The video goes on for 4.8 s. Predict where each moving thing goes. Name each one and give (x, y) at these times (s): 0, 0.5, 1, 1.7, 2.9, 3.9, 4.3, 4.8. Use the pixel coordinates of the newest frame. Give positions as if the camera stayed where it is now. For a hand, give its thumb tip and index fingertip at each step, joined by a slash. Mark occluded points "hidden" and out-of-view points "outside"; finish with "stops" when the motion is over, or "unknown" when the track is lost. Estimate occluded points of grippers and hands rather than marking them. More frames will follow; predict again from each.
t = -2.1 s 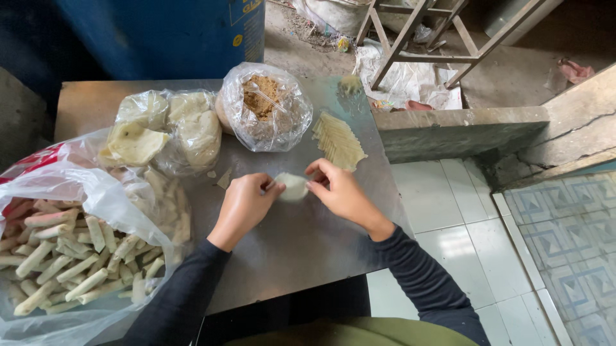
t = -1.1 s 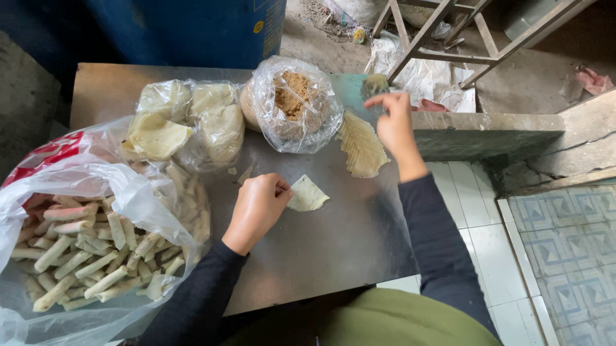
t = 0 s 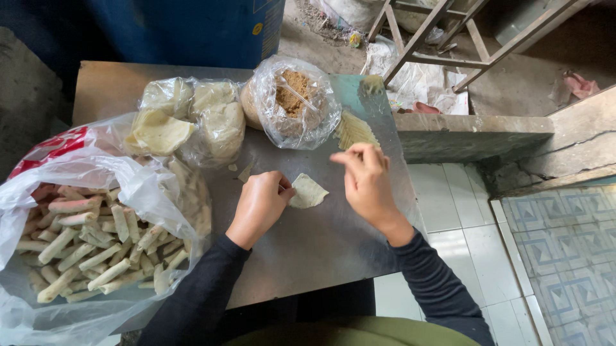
small clear plastic spoon: (297, 95) (297, 95) (297, 95) (297, 95) (295, 87) (311, 97) (325, 151) (319, 192)
right hand: (347, 168)/(333, 159) (402, 116)/(383, 92) (380, 103)/(362, 91) (330, 189)/(302, 176) (303, 93)/(302, 83) (327, 101)/(322, 95) (363, 162)/(358, 155) (354, 202)/(344, 195)

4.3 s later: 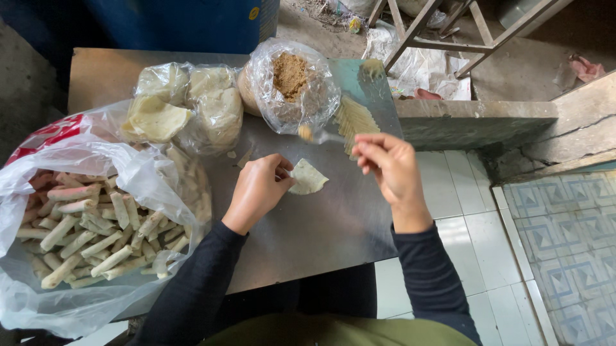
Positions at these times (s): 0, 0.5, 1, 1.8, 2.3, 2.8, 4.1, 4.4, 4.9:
small clear plastic spoon: (326, 136) (321, 178) (326, 185) (298, 86) stops
left hand: (291, 180)/(286, 168) (291, 178)/(284, 165) (284, 170)/(287, 166) (296, 183)/(296, 178) (297, 186)/(296, 181) (293, 191)/(295, 184) (301, 177)/(293, 175) stops
right hand: (365, 147)/(359, 140) (355, 187)/(345, 180) (375, 202)/(356, 194) (335, 132)/(344, 118) (321, 181)/(326, 178) (313, 192)/(307, 182) (309, 175)/(310, 173) (308, 177)/(313, 169) (308, 171)/(315, 168)

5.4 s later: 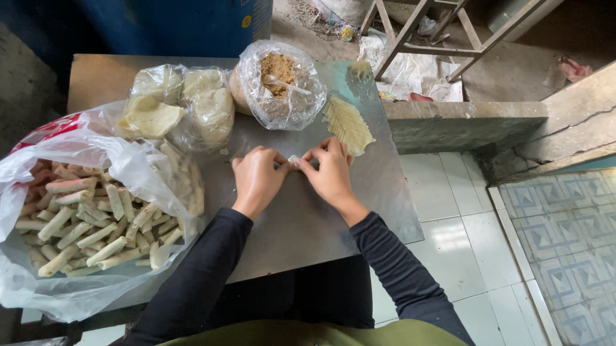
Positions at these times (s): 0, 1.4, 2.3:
left hand: (291, 166)/(282, 167) (268, 173)/(269, 167) (335, 158)/(341, 154)
right hand: (299, 165)/(307, 163) (360, 128)/(362, 122) (354, 150)/(354, 144)

